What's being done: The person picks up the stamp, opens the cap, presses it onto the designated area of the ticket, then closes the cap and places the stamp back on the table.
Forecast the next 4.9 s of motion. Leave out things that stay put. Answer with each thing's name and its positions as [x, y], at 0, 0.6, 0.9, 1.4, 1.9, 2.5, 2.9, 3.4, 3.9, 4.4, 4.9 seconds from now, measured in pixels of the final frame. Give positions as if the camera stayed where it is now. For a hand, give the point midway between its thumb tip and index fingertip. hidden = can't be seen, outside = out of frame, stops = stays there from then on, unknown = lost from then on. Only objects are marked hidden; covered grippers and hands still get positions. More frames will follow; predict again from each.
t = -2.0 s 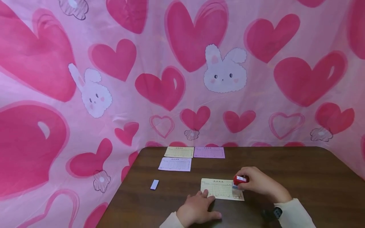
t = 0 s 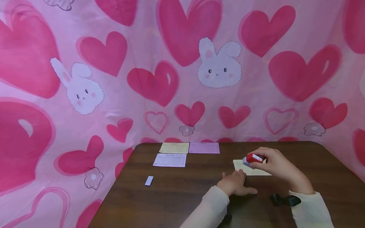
red stamp: [252, 159] [252, 159] [252, 160] [253, 160] [251, 161] [251, 161] [250, 162] [249, 162] [248, 163] [246, 167] [237, 178]
pink ticket: [204, 148] [204, 148] [204, 148] [206, 149] [207, 155] [209, 164] [211, 171] [211, 179] [215, 185] [216, 190] [218, 194]
left hand: [252, 185] [227, 172] [210, 164] [206, 162] [206, 168] [209, 181] [209, 190] [212, 200] [216, 211] [215, 216] [217, 221]
right hand: [251, 163] [251, 163] [250, 164] [251, 164] [249, 166] [248, 166] [248, 166] [247, 166] [246, 168] [243, 172] [235, 185]

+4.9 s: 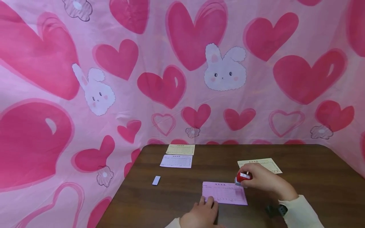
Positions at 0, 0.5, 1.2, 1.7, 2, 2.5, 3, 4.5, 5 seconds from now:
red stamp: [242, 178] [241, 194] stops
right hand: [240, 184] [240, 200] stops

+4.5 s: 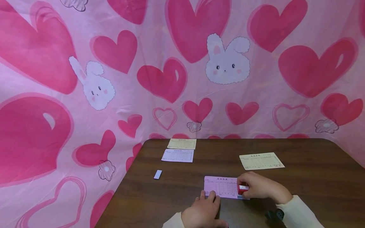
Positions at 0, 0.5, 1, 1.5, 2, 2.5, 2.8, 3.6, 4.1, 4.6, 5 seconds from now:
red stamp: [242, 190] [242, 190] [242, 190] [242, 191] [242, 190] [241, 190] [242, 190] [242, 190] [242, 189] [243, 185] [246, 182]
pink ticket: [226, 187] [226, 187] [226, 187] [226, 187] [226, 187] [226, 187] [226, 187] [226, 187] [226, 188] [227, 188] [236, 193]
right hand: [241, 196] [241, 196] [242, 198] [243, 198] [243, 198] [242, 198] [242, 198] [243, 198] [242, 197] [243, 192] [244, 189]

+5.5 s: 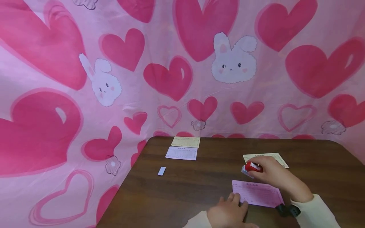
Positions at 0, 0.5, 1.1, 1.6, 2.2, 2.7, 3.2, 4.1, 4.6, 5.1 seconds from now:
red stamp: [252, 168] [256, 163] [256, 163] [257, 163] [258, 164] [257, 163] [258, 163] [258, 165] [255, 167] [246, 177]
pink ticket: [257, 194] [272, 191] [274, 187] [277, 184] stops
white ticket: [182, 153] [182, 153] [182, 153] [182, 153] [183, 153] [184, 153] [192, 159] [210, 171] [219, 179] [223, 186]
left hand: [254, 220] [274, 215] [278, 203] [222, 180] [181, 158] [180, 161] [187, 167] [204, 189] [212, 198] [216, 207]
right hand: [248, 172] [253, 168] [255, 168] [255, 169] [255, 169] [254, 168] [255, 169] [254, 169] [252, 172] [242, 184]

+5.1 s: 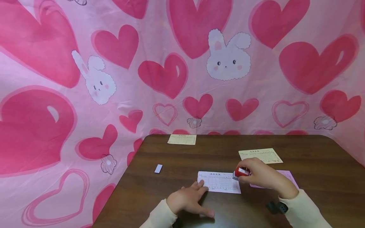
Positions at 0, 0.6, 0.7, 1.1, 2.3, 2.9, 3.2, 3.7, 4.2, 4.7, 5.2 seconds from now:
red stamp: [241, 173] [236, 187] stops
left hand: [212, 203] [213, 207] [213, 207] [212, 208] [212, 207] [209, 205] [211, 206] [231, 206] [226, 206] [221, 206] [220, 206]
right hand: [238, 180] [233, 192] stops

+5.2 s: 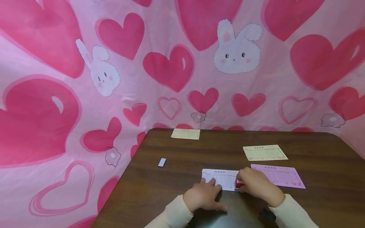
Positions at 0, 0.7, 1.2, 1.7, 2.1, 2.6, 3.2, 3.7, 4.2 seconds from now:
red stamp: [239, 184] [245, 172] [252, 165] [257, 161] [259, 160] stops
white ticket: [223, 180] [224, 179] [224, 174] [221, 162] [223, 158] [223, 153] stops
left hand: [225, 202] [225, 200] [224, 194] [223, 180] [224, 173] [223, 166] [207, 154] [189, 142] [185, 143]
right hand: [239, 191] [243, 179] [251, 170] [255, 167] stops

